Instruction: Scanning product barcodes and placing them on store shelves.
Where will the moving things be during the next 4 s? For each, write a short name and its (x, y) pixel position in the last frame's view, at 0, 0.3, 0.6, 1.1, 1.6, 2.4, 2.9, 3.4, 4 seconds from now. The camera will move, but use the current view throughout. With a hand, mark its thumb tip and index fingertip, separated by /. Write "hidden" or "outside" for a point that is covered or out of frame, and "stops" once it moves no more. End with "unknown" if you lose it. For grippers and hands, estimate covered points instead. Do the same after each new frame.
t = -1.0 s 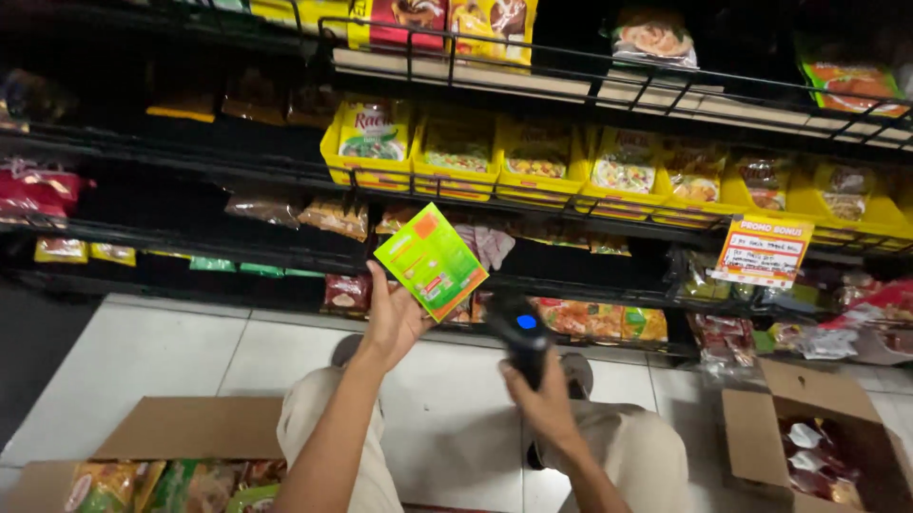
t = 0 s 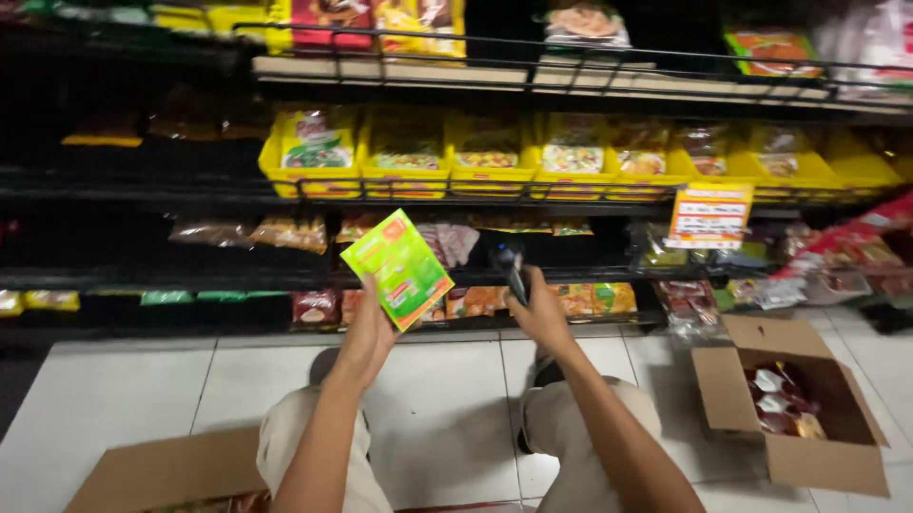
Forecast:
green Sajiku seasoning packet: (397, 269) (422, 275) (443, 295) (434, 316) (487, 272) outside (780, 48) (773, 58) (802, 56)
black handheld barcode scanner: (511, 271) (516, 249) (503, 242) stops
left hand: (367, 283)/(400, 271) (427, 298)/(432, 282) (426, 298)/(439, 305) (438, 307)/(454, 319) (464, 297)/(461, 285) outside (749, 62)/(723, 54) (726, 86)/(778, 66) (798, 52)/(796, 24)
right hand: (504, 296)/(521, 270) (517, 276)/(534, 242) (503, 272)/(520, 244) (467, 315)/(461, 309) (529, 269)/(525, 272) (507, 302)/(512, 296) (511, 299)/(514, 292) (506, 300)/(507, 294) (514, 299)/(511, 290)

